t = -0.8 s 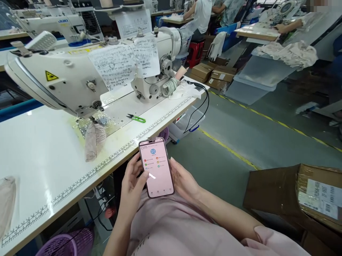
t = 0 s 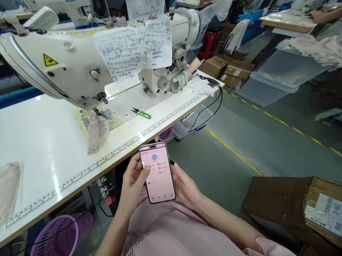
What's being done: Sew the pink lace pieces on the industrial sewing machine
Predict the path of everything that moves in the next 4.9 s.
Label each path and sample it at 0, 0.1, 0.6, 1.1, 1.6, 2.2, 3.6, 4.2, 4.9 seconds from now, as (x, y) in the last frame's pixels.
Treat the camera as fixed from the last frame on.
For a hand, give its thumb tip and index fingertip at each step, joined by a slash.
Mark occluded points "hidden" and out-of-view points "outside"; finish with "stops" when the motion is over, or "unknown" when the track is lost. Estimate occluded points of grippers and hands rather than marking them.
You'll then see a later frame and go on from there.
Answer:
smartphone: (157, 173) (157, 172) (156, 163) (160, 152) (160, 151) (158, 151) (160, 138) (168, 131) (165, 140)
left hand: (149, 163)/(147, 153) (150, 162)/(147, 152) (150, 154)/(148, 148) (157, 166)/(148, 149) (161, 170)/(148, 150) (158, 172)/(148, 151) (164, 157)/(146, 139) (175, 148)/(155, 129) (163, 128)/(159, 130)
right hand: (173, 161)/(155, 164) (172, 160)/(154, 163) (169, 153)/(154, 158) (174, 143)/(159, 147) (173, 141)/(159, 145) (170, 140)/(157, 146) (172, 129)/(160, 132) (180, 123)/(164, 127) (176, 132)/(162, 138)

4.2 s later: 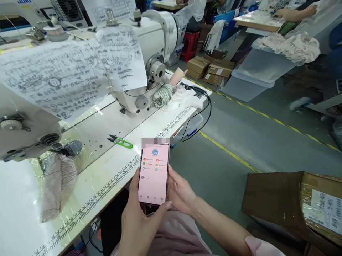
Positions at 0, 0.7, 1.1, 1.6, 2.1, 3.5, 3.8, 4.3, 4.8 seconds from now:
smartphone: (153, 174) (152, 188) (156, 174) (156, 173) (157, 174) (161, 122) (164, 117) (156, 127) hidden
white tissue sheet: (187, 100) (187, 100) (187, 100) (187, 100) (187, 100) (187, 100) (188, 96) (172, 112) (169, 118)
left hand: (164, 198)/(137, 169) (145, 173)/(142, 167) (153, 197)/(143, 172) (155, 199)/(144, 175) (163, 204)/(139, 173) (161, 133)/(153, 113) (162, 127)/(156, 109) (152, 122)/(153, 113) (166, 125)/(169, 129)
right hand: (167, 164)/(148, 166) (164, 173)/(147, 178) (168, 163)/(153, 166) (169, 162)/(153, 165) (166, 167)/(153, 170) (192, 112)/(188, 106) (197, 92)/(193, 93) (165, 116)/(155, 116) (189, 110)/(180, 104)

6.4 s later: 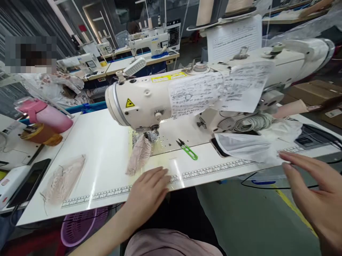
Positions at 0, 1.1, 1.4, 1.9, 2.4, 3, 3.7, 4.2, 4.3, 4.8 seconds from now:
pink lace piece: (63, 182) (81, 181) (109, 185) (127, 168) (134, 145) (137, 138) (136, 141) (134, 141) stops
left hand: (167, 189)/(172, 178) (113, 192)/(117, 177) (120, 169)/(116, 165) (145, 144)/(144, 146) (144, 152)/(147, 141) (142, 151)/(148, 139) (141, 149)/(142, 149) (140, 148)/(145, 141) stops
right hand: (285, 164)/(278, 150) (165, 153)/(155, 146) (137, 177)/(135, 163) (153, 154)/(147, 150) (151, 146)/(150, 148) (152, 143)/(151, 143) (151, 143)/(148, 143) (155, 144)/(147, 143) (157, 145)/(148, 143) (154, 144)/(148, 142)

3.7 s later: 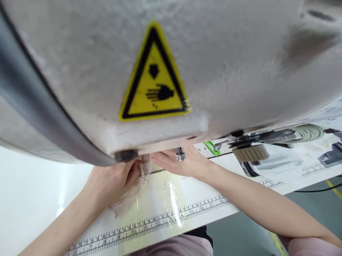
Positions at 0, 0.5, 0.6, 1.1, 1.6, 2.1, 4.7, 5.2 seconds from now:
pink lace piece: (136, 187) (133, 191) (133, 192) (132, 201) (133, 204) (103, 204) (135, 178) (135, 178)
left hand: (134, 163)/(135, 159) (134, 163)/(142, 148) (135, 163)/(143, 147) (136, 163)/(143, 147) (137, 163)/(143, 145) (109, 224)/(116, 205) (129, 162)/(142, 150) (121, 163)/(141, 150)
right hand: (155, 157)/(147, 154) (159, 155)/(146, 152) (160, 154)/(146, 151) (157, 155)/(146, 151) (158, 153)/(148, 149) (164, 165)/(145, 166) (147, 162)/(142, 165) (145, 163)/(140, 164)

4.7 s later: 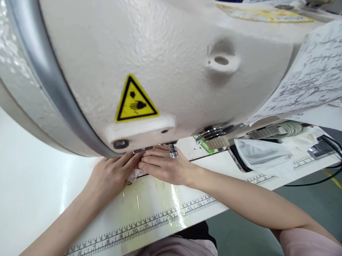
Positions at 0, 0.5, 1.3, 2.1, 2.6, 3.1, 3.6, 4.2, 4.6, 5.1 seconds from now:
pink lace piece: (134, 174) (133, 174) (134, 171) (137, 170) (138, 166) (140, 164) (141, 169) (133, 170) (134, 169) (136, 165)
left hand: (129, 164)/(140, 152) (122, 165)/(140, 152) (125, 164)/(140, 146) (123, 166)/(138, 150) (129, 163)/(137, 148) (132, 161)/(138, 147) (131, 165)/(144, 155) (122, 164)/(138, 154) (128, 166)/(136, 153) (131, 166)/(136, 152)

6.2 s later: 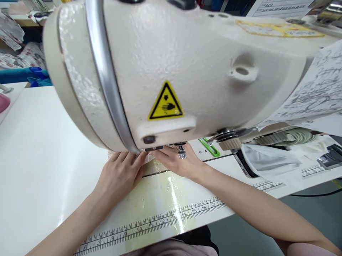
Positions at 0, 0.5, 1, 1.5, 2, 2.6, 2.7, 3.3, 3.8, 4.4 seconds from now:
pink lace piece: (147, 159) (146, 158) (140, 159) (135, 159) (136, 159) (135, 158) (135, 159) (143, 173) (139, 172) (140, 172)
left hand: (142, 163)/(147, 149) (135, 162)/(144, 154) (132, 163)/(138, 153) (128, 171)/(137, 165) (131, 171)/(140, 174) (139, 173)/(138, 182) (139, 174)/(138, 183) (144, 173)/(150, 153) (138, 171)/(149, 155) (138, 171)/(149, 152)
right hand: (167, 151)/(153, 148) (164, 151)/(154, 148) (156, 156)/(149, 157) (149, 171)/(146, 173) (151, 174)/(154, 176) (151, 176)/(153, 177) (153, 174)/(156, 180) (152, 175)/(151, 177) (146, 179)/(146, 180) (146, 177)/(148, 178)

